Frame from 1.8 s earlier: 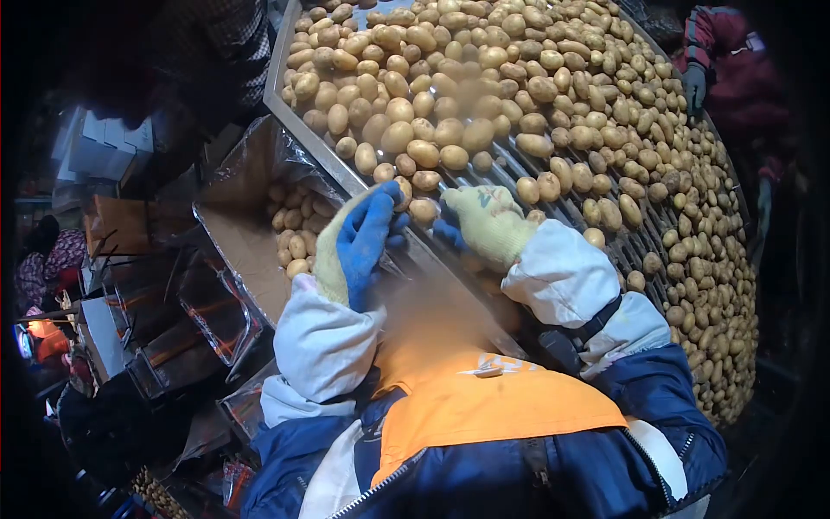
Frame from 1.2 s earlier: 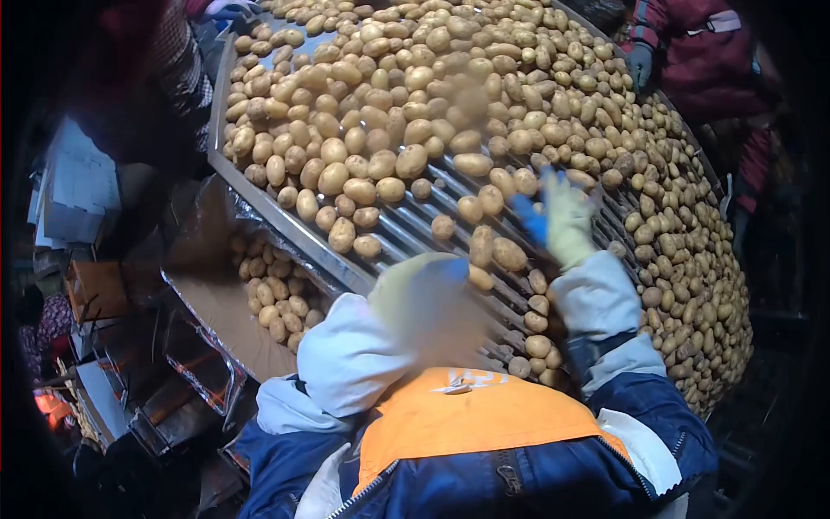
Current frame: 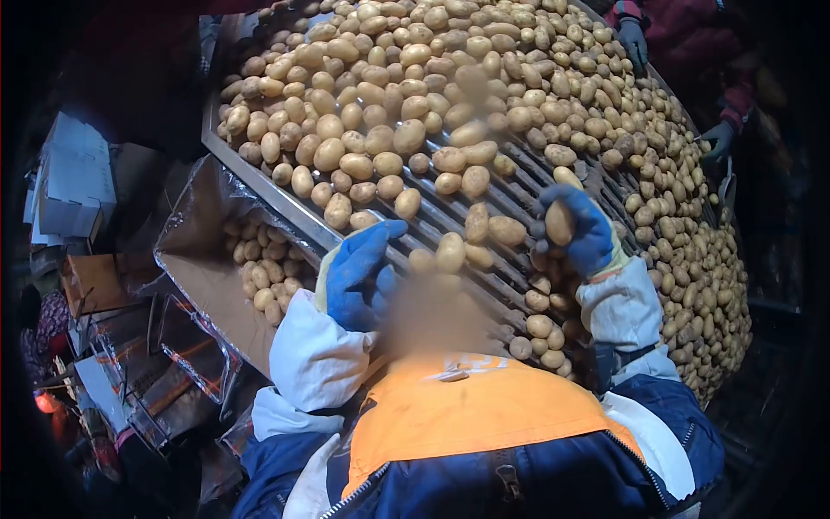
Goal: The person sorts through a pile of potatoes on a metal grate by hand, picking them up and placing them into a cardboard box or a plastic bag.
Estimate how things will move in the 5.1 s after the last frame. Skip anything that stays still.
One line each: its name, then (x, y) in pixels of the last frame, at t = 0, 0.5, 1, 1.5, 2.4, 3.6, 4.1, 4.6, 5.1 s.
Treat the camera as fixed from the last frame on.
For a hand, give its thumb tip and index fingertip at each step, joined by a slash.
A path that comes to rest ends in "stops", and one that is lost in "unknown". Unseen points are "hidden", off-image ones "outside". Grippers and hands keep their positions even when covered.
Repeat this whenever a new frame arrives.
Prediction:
oval yellow potato: (559, 223) (403, 267) (266, 304) hidden hidden hidden hidden hidden hidden
yellow potato: hidden (426, 234) (279, 237) (344, 284) hidden hidden hidden hidden hidden
left hand: (389, 272)/(389, 229) (333, 315)/(338, 279) (247, 343)/(273, 320) (309, 278)/(350, 272) (122, 302)/(134, 284) (340, 152)/(319, 106) (558, 233)/(589, 183) (621, 399)/(632, 391) (616, 282)/(626, 271)
right hand: (559, 198)/(538, 196) (437, 239)/(432, 225) (281, 254)/(268, 226) (377, 289)/(364, 222) (430, 237)/(435, 186) (349, 90)/(324, 52) (604, 208)/(620, 193) (704, 362)/(703, 365) (669, 309)/(673, 304)

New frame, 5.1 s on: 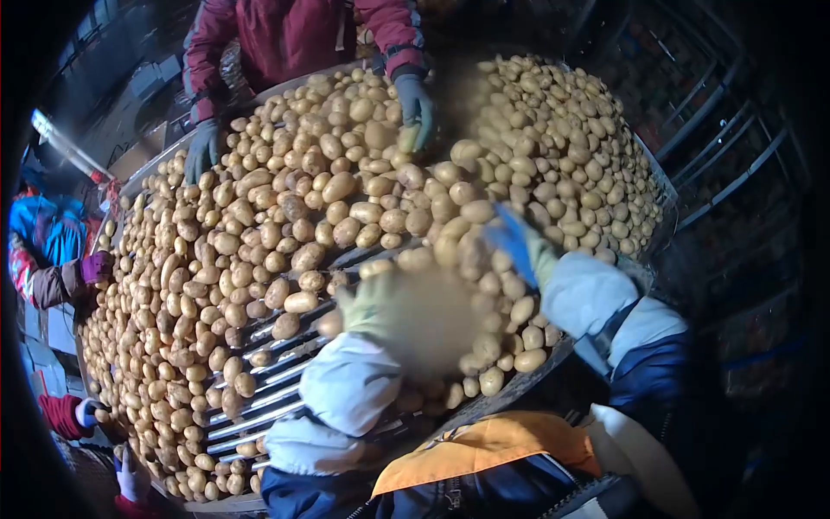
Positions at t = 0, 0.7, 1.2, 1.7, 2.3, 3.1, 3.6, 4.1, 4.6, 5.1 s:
left hand: (410, 307)/(408, 283) (282, 330)/(258, 301) (438, 210)/(434, 175) (346, 306)/(336, 285) (343, 378)/(324, 358) (290, 415)/(269, 387) (227, 437)/(205, 426) (245, 388)/(230, 361) (220, 436)/(230, 410) outside
right hand: (484, 233)/(490, 210) (471, 161)/(465, 161) (434, 172)/(438, 153) (376, 334)/(350, 283) (413, 157)/(408, 143) (410, 137)/(396, 144) (283, 186)/(283, 177) (289, 181)/(282, 169) (210, 424)/(192, 405) (278, 428)/(261, 415)

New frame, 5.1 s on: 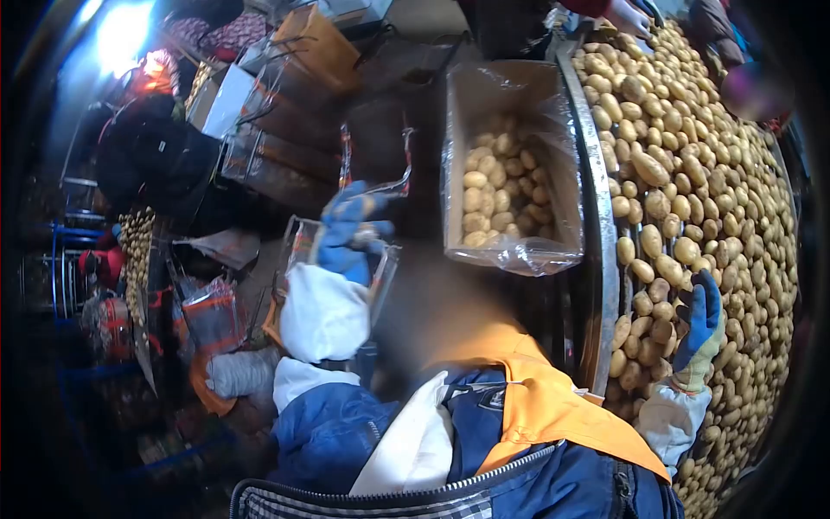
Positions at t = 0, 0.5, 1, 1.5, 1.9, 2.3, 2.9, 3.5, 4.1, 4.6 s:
long yellow potato: hidden hidden hidden hidden hidden (625, 148) (620, 151) (629, 155) (641, 157) (632, 164)
left hand: (360, 197)/(361, 184) (581, 271)/(590, 224) (648, 366)/(664, 363) (679, 293)/(699, 283) (642, 180)/(664, 158) (656, 205)/(655, 177) (621, 143)/(626, 146) (623, 137)/(642, 157) (637, 142)/(654, 166) (625, 150)/(643, 172)
right hand: (698, 291)/(701, 273) (656, 424)/(706, 402) (663, 392)/(688, 365) (724, 326)/(739, 299) (670, 208)/(668, 195) (665, 222)/(668, 217) (654, 208)/(658, 188) (707, 320)/(728, 304) (684, 237)/(692, 220) (660, 237)/(660, 221)

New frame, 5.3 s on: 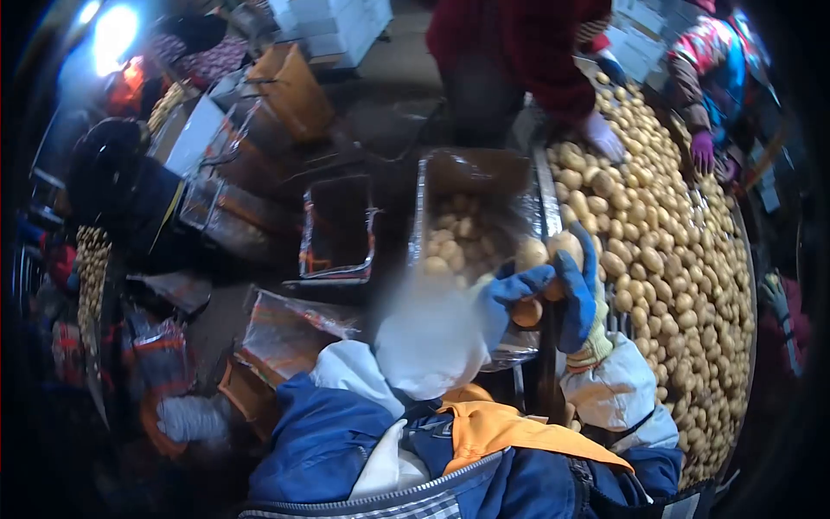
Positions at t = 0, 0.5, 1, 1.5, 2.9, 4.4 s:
left hand: (531, 264)/(556, 274) (314, 243)/(314, 245) (567, 390)/(592, 378) (589, 328)/(610, 316) (620, 328)/(616, 335) (601, 353)/(628, 346)
right hand: (564, 257)/(569, 229) (407, 265)/(413, 240) (592, 424)/(626, 398) (605, 335)/(628, 305) (618, 367)/(635, 340) (679, 423)/(681, 414)

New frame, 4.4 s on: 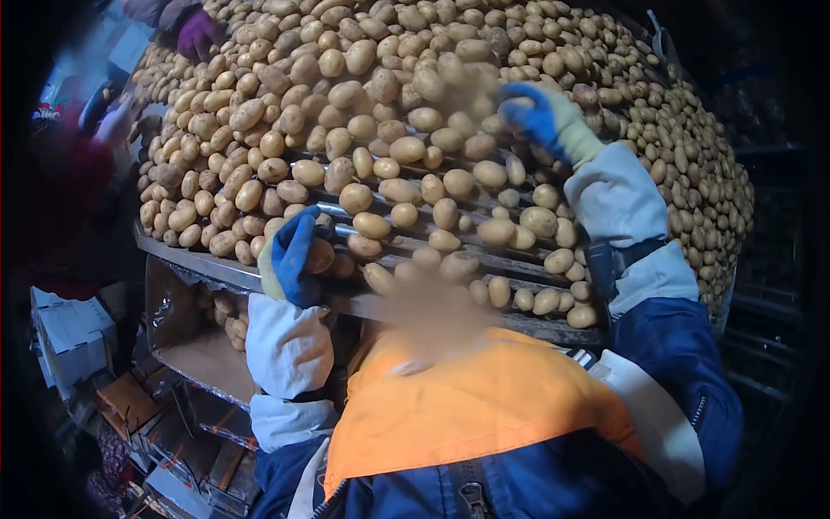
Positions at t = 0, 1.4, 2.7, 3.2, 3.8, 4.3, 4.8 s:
round yellow potato: (316, 256) (338, 287) (335, 311) (315, 353) (237, 446) hidden hidden
spotted yellow potato: hidden (327, 245) (314, 270) (285, 316) (216, 446) hidden hidden
brown potato: hidden (383, 230) (365, 259) (351, 250) (337, 322) (244, 423) hidden
left hand: (319, 246)/(312, 212) (280, 239)/(336, 211) (278, 265)/(323, 240) (251, 322)/(287, 290) (208, 457)/(212, 439) (220, 438)/(220, 395) (285, 468)/(281, 470)
right hand: (506, 103)/(498, 89) (402, 207)/(374, 163) (366, 252)/(349, 222) (366, 215)/(328, 251) (296, 287)/(293, 298) (211, 418)/(188, 383) (347, 216)/(342, 171)

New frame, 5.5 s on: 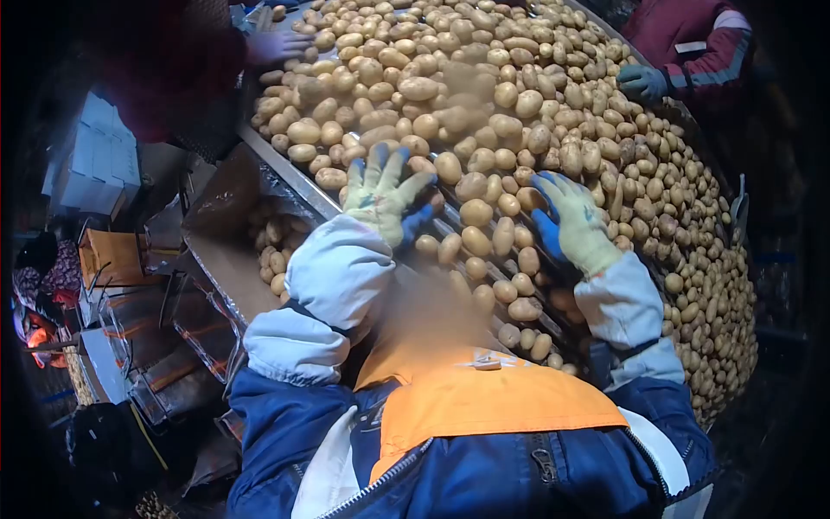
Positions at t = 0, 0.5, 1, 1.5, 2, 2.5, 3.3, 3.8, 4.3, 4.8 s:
pale oval potato: hidden hidden hidden hidden (362, 186) (334, 217) hidden hidden hidden hidden
left hand: (424, 212)/(428, 172) (424, 127)/(421, 94) (411, 147)/(419, 113) (384, 186)/(393, 151) (342, 156)/(377, 157) (303, 196)/(336, 187) (385, 233)/(379, 189) (388, 145)/(390, 117) (393, 145)/(388, 115) (397, 154)/(396, 117)
right hand: (541, 212)/(536, 178) (448, 122)/(431, 92) (442, 102)/(433, 79) (414, 79)/(405, 51) (386, 110)/(392, 84) (363, 130)/(362, 108) (452, 250)/(459, 202) (535, 164)/(547, 126) (403, 232)/(396, 208) (580, 176)/(600, 148)

